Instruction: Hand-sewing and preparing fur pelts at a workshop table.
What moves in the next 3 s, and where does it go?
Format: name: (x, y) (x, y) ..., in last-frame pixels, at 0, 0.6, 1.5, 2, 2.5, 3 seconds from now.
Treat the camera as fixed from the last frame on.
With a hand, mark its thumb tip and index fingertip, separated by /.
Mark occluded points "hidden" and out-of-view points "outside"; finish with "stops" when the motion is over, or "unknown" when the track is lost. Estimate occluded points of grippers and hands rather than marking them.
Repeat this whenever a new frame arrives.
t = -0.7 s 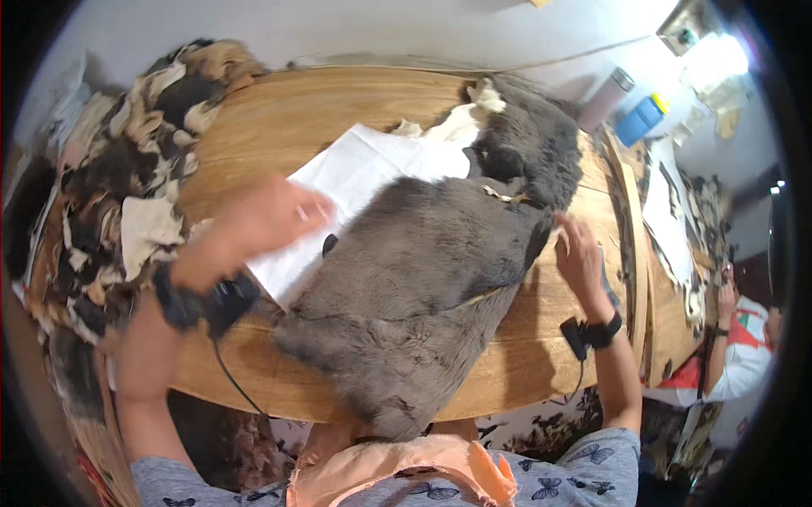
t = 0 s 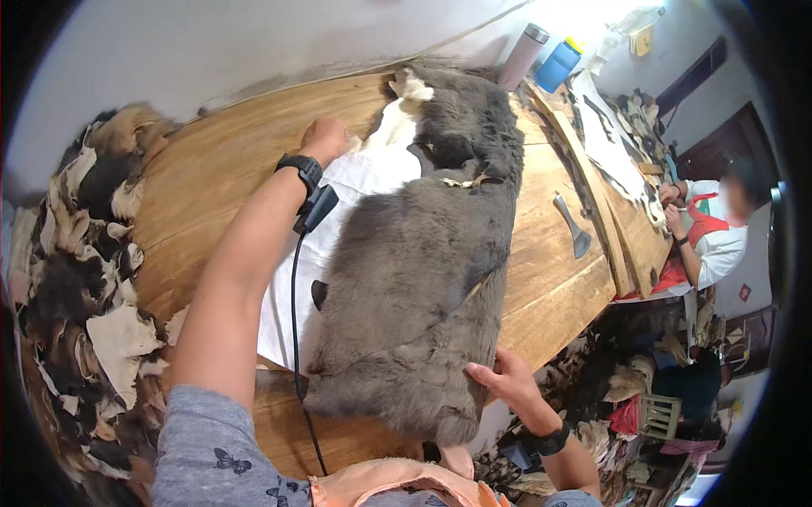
grey-brown fur pelt: (412, 285) (454, 274) (441, 194) (445, 196) (472, 185) (472, 185)
white pattern sheet: (343, 203) (333, 275) (470, 282) (465, 275) stops
dark fur pelt with cream underside: (396, 124) (352, 140) (346, 309) (357, 305) (345, 306) (250, 342)
left hand: (350, 143)/(344, 144) (304, 186)/(304, 180) (439, 342)/(425, 348) (342, 212)/(336, 205) (287, 207)/(288, 202) (70, 340)/(62, 325)
right hand: (468, 366)/(466, 354) (531, 314)/(532, 297) (498, 124)/(483, 119) (507, 133)/(491, 127) (606, 209)/(602, 193) (510, 228)/(481, 197)

